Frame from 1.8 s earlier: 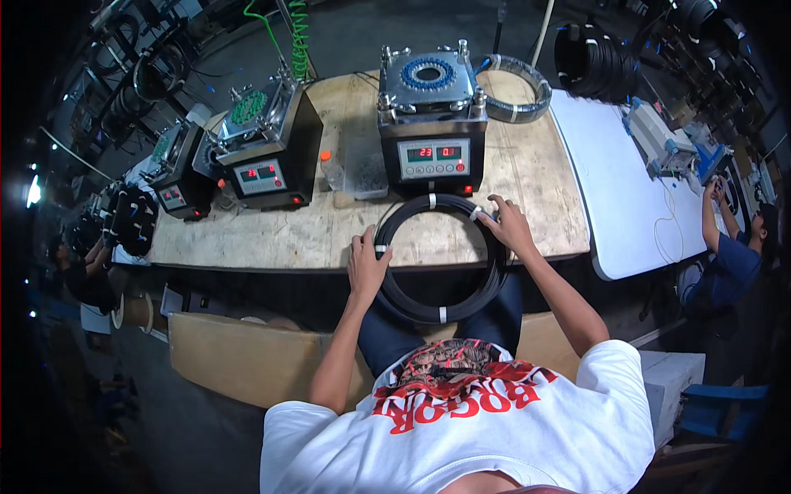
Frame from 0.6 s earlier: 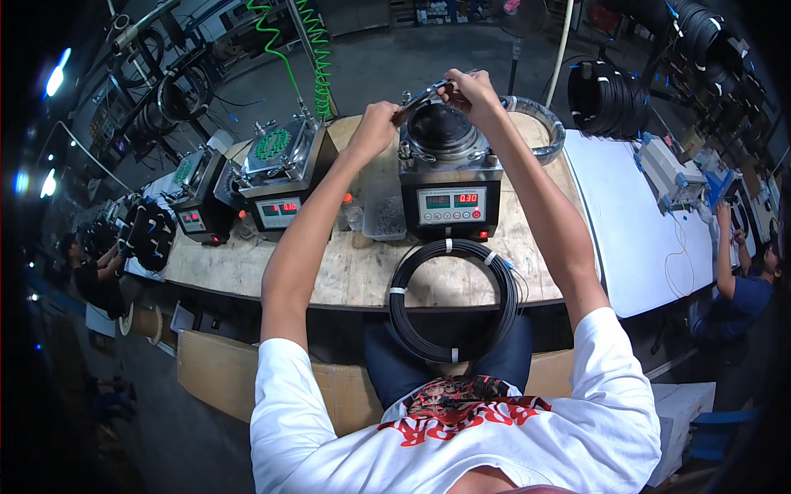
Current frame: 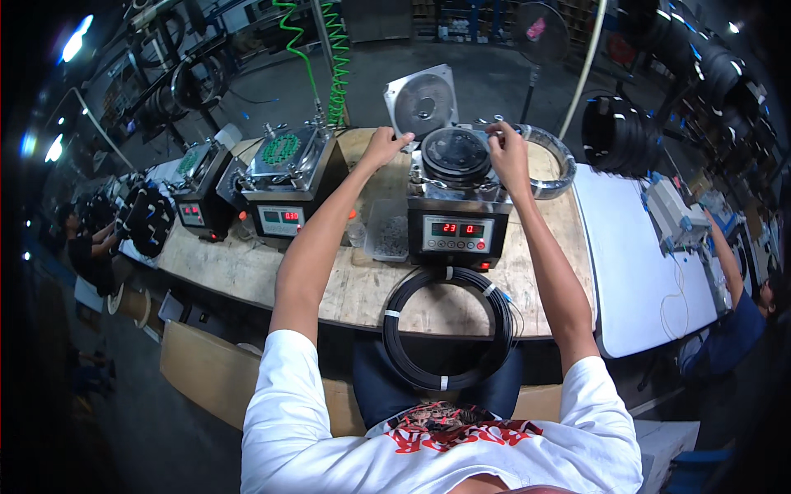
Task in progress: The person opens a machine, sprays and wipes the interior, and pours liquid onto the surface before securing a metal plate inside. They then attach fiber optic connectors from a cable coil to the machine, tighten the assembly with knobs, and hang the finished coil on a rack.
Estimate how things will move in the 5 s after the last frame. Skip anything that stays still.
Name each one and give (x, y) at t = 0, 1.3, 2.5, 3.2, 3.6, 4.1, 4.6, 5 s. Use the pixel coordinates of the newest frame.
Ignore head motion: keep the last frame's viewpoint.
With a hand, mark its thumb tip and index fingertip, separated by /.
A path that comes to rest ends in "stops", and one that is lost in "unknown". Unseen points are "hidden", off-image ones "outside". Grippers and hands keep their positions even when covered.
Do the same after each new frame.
metal spray gun with green hose: (320, 114) (338, 89) (460, 95) (467, 120) (474, 117) (478, 102) (447, 82) (467, 93)
left hand: (413, 136)/(394, 146) (332, 57)/(334, 41) (415, 27)/(424, 17) (420, 134)/(419, 126) (422, 147)/(409, 120) (423, 149)/(407, 112) (425, 151)/(408, 118) (428, 151)/(407, 121)
right hand: (495, 136)/(492, 131) (502, 138)/(501, 136) (470, 109)/(457, 97) (461, 131)/(453, 129) (468, 127)/(460, 125) (468, 109)/(462, 104) (448, 59)/(440, 54) (460, 90)/(451, 84)

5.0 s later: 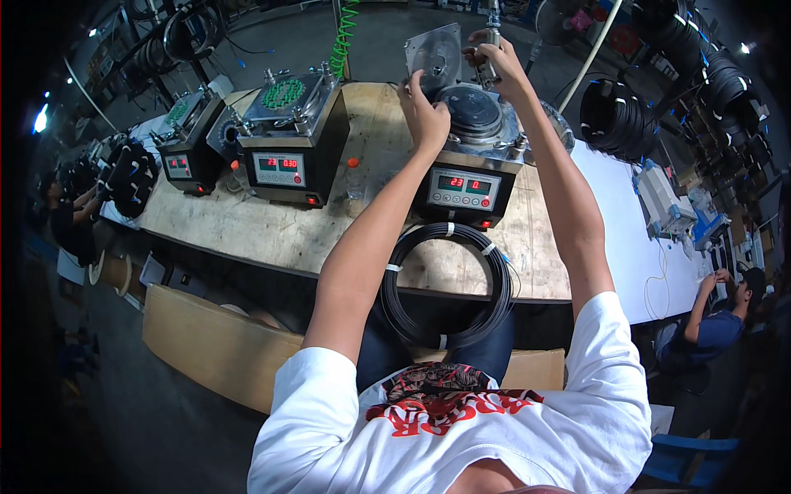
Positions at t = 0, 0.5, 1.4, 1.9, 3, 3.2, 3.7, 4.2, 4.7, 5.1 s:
metal spray gun with green hose: (491, 49) (501, 33) (550, 70) (514, 75) (556, 60) (563, 62) (544, 60) (468, 25) (339, 26) (340, 62)
round black polishing pad: (470, 107) (470, 108) (478, 110) (428, 75) (471, 110) stops
left hand: (436, 103)/(418, 72) (449, 106)/(452, 91) (459, 120)/(474, 116) (424, 101)/(428, 80) (448, 123)/(465, 114) (453, 124)/(469, 114) (462, 107)/(477, 91) outside (360, 6)/(348, 15) (351, 43)/(341, 48)
right hand: (476, 48)/(467, 41) (484, 24)/(476, 24) (520, 71)/(513, 65) (489, 83)/(480, 74) (528, 63)/(519, 51) (532, 64)/(523, 54) (524, 61)/(518, 64) (512, 83)/(496, 85) (520, 116)/(511, 107) (523, 119)/(514, 111)

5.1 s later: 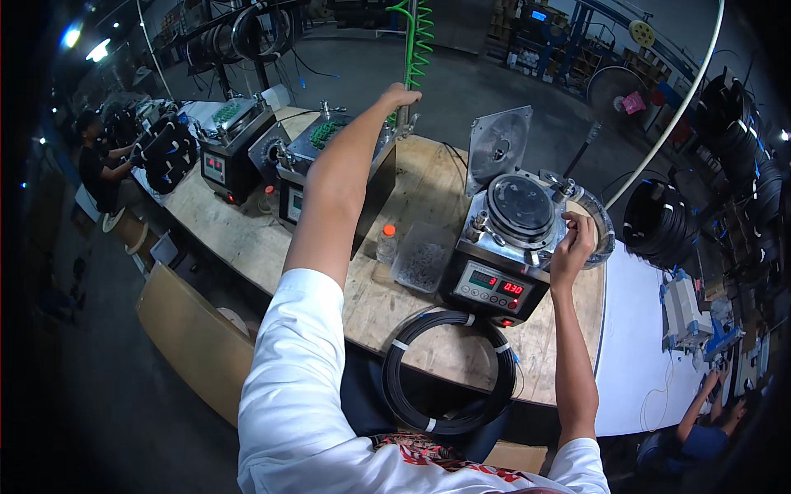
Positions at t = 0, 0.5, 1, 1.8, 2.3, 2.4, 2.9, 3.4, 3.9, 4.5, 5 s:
metal spray gun with green hose: (404, 116) (404, 122) (411, 130) (448, 166) stops
clear plastic bottle with orange cap: (387, 246) (387, 246) (389, 240) (532, 194) (572, 214) (569, 218) (532, 206) (557, 194) (560, 204) (508, 180) (376, 246)
left hand: (420, 96)/(408, 97) (417, 104)/(407, 96) (393, 238)/(392, 210) (531, 183)/(519, 142) (486, 161)/(490, 155) (491, 165)/(493, 157) (479, 184)/(482, 159) (480, 182)/(488, 160) (484, 170)/(484, 155) (496, 157)/(476, 131) (393, 242)/(378, 227)
right hand: (575, 228)/(568, 219) (576, 225)/(568, 216) (578, 221)/(571, 210) (523, 206)/(541, 166) (568, 220)/(571, 188) (570, 222)/(567, 192) (523, 185)/(515, 177) (556, 180)/(547, 168) (557, 207)/(558, 180) (570, 204)/(570, 187) (577, 216)/(574, 184)

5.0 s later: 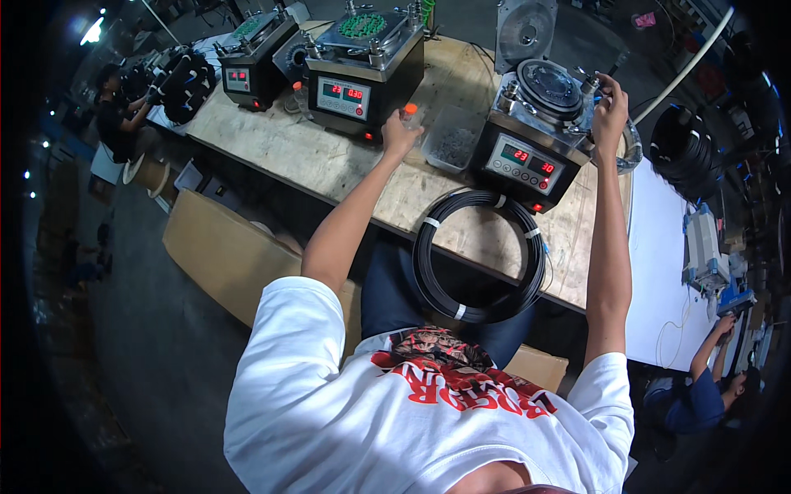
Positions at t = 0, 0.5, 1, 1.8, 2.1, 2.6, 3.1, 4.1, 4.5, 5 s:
square metal plate with blue connector ring: (526, 32) (526, 32) (567, 37) (555, 80) (558, 86) stops
clear plastic bottle with orange cap: (408, 123) (423, 134) stops
left hand: (423, 128)/(407, 115) (502, 64)/(490, 48) (521, 54)/(523, 43) (519, 70)/(516, 55) (520, 77)/(517, 55) (522, 88)/(517, 62) (547, 81)/(547, 47) (494, 77)/(494, 60) (444, 215)/(435, 197) (448, 208)/(439, 186)
right hand: (604, 108)/(601, 76) (602, 110)/(600, 82) (595, 62)/(593, 56) (591, 96)/(594, 89) (588, 102)/(592, 96) (589, 109)/(592, 101) (574, 105)/(578, 91) (596, 151)/(601, 139) (524, 248)/(544, 229) (523, 248)/(543, 226)

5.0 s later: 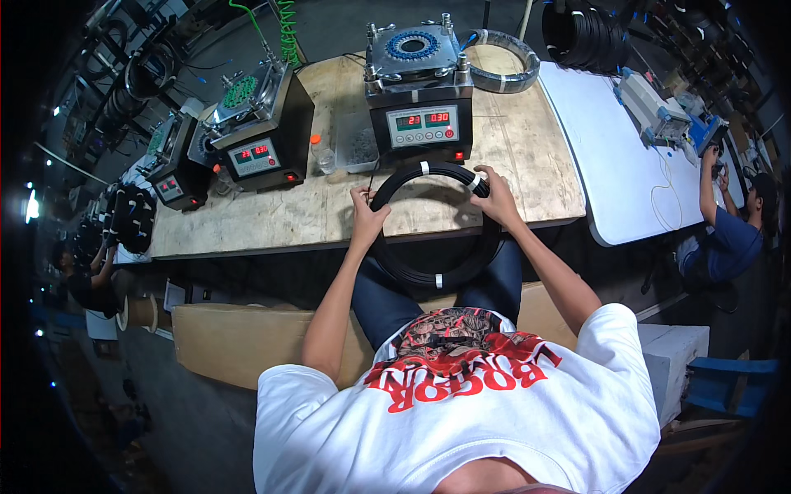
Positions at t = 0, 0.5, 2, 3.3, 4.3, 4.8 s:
left hand: (386, 203)/(369, 189) (393, 198)/(373, 197) (394, 195)/(373, 191) (434, 189)/(431, 194) (433, 173)/(436, 164) (413, 162)/(418, 158)
right hand: (471, 200)/(478, 172) (465, 185)/(474, 178) (462, 181)/(465, 171) (432, 173)/(431, 165) (437, 176)/(435, 188) (438, 175)/(431, 182)

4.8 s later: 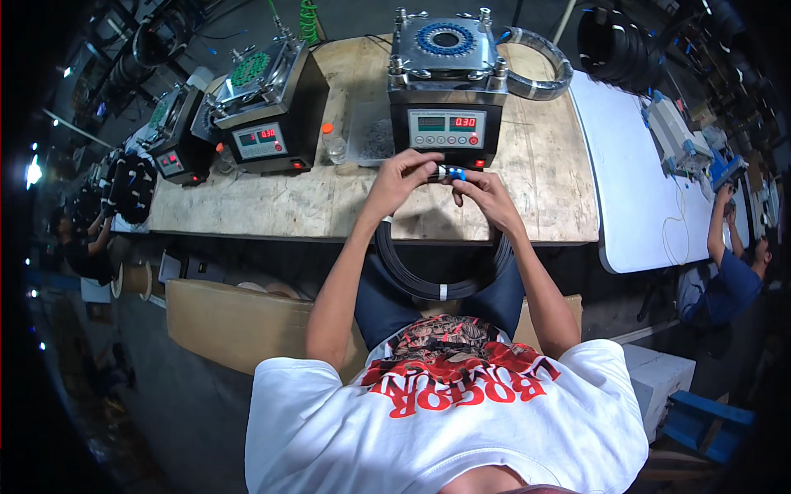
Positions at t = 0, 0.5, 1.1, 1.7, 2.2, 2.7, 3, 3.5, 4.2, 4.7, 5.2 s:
left hand: (431, 166)/(437, 161) (381, 148)/(384, 141) (380, 144)/(378, 134) (435, 162)/(438, 170) (446, 174)/(446, 183) (446, 176)/(447, 184) (447, 173)/(448, 177) (448, 174)/(449, 174) (344, 178)/(341, 169) (402, 156)/(404, 151) (457, 165)/(461, 160)
right hand: (456, 182)/(448, 188) (470, 182)/(462, 187) (473, 180)/(465, 185) (462, 181)/(456, 187) (459, 189)/(455, 193) (455, 192)/(452, 196) (458, 186)/(454, 189) (458, 186)/(453, 191) (466, 175)/(462, 184) (463, 181)/(459, 188) (462, 181)/(456, 187)

